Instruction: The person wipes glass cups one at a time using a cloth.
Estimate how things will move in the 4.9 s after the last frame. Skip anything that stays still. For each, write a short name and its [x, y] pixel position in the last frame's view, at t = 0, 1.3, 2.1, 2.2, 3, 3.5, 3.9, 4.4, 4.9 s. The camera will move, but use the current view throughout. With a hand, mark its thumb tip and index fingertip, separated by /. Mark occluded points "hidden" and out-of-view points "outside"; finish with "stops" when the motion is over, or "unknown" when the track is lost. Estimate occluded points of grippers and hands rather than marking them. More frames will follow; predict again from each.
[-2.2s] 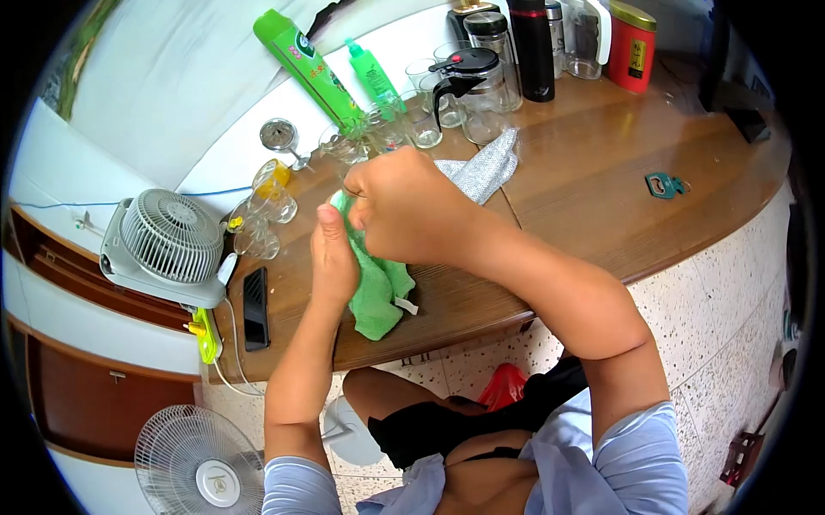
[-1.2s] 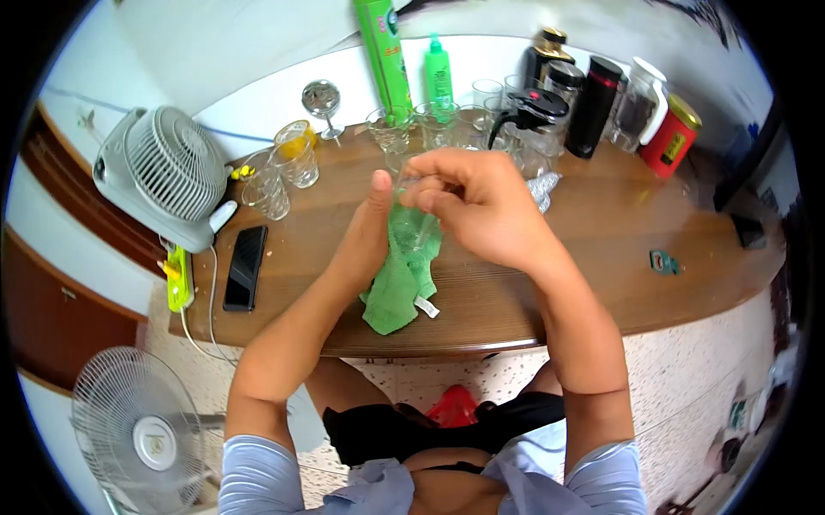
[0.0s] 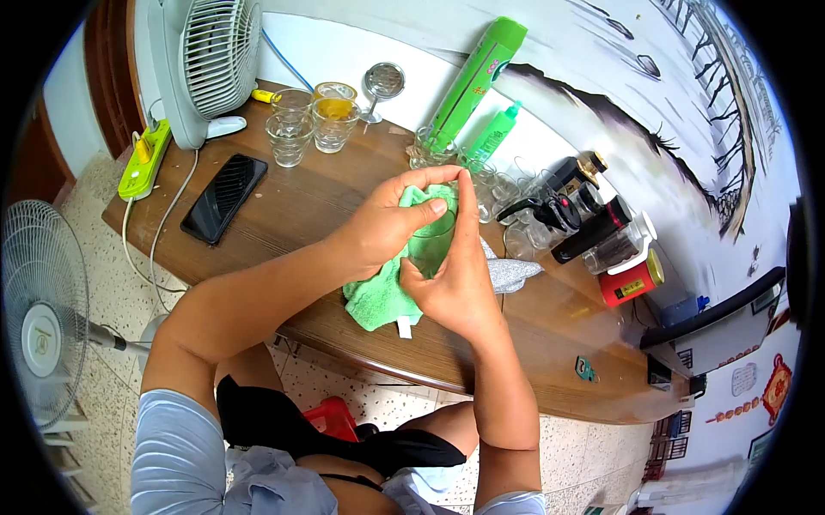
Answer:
green cloth: [391, 277] [417, 283] [420, 275] [424, 272] [422, 272] [411, 287] [423, 273] [405, 301] [432, 279]
clear glass cup: [433, 236] [463, 239] [480, 232] [486, 229] [467, 240] [465, 250] [463, 259] [469, 258] [475, 257]
left hand: [446, 204]/[459, 175] [446, 217]/[462, 202] [447, 199]/[462, 199] [455, 213]/[466, 218] [452, 263]/[460, 250] [417, 287]/[442, 286] [420, 274]/[457, 271] [426, 288]/[447, 285] [437, 273]/[459, 269]
right hand: [412, 259]/[470, 173] [446, 254]/[472, 213] [456, 244]/[485, 200] [461, 239]/[492, 196] [445, 254]/[478, 187] [437, 278]/[442, 203] [457, 275]/[470, 200] [445, 269]/[445, 201] [460, 262]/[454, 238]

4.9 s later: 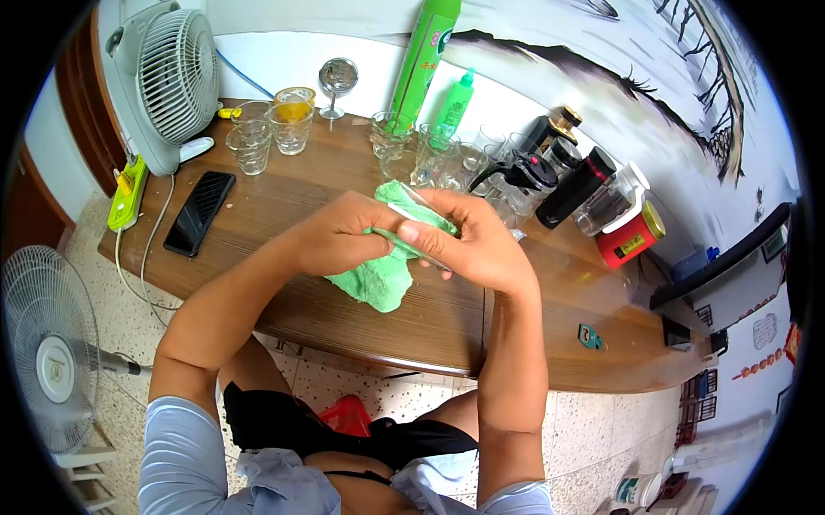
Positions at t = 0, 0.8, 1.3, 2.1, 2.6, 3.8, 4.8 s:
green cloth: [387, 257] [356, 231] [368, 241] [372, 236] [367, 254] [353, 229] [344, 225]
clear glass cup: [423, 227] [446, 185] [410, 202] [384, 220] [380, 230] [368, 213] [364, 217]
left hand: [390, 250]/[414, 244] [364, 181]/[400, 150] [377, 162]/[404, 145] [369, 151]/[407, 173] [346, 133]/[407, 174] [359, 134]/[402, 160] [363, 133]/[397, 168]
right hand: [400, 234]/[403, 212] [443, 207]/[459, 148] [380, 218]/[410, 180] [362, 220]/[408, 152] [376, 218]/[398, 173] [355, 241]/[405, 167] [348, 251]/[391, 175]

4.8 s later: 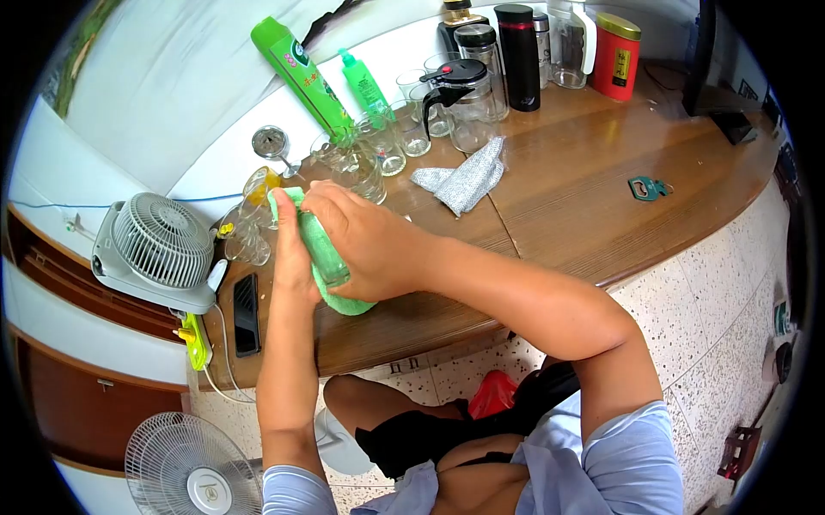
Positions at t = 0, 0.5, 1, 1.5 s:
green cloth: [320, 260] [320, 264] [300, 241] [340, 236]
left hand: [270, 191]/[330, 184] [228, 228]/[324, 170] [284, 218]/[301, 177] [318, 220]/[315, 191]
right hand: [333, 278]/[305, 204] [320, 303]/[289, 202] [323, 269]/[306, 177] [336, 225]/[325, 173]

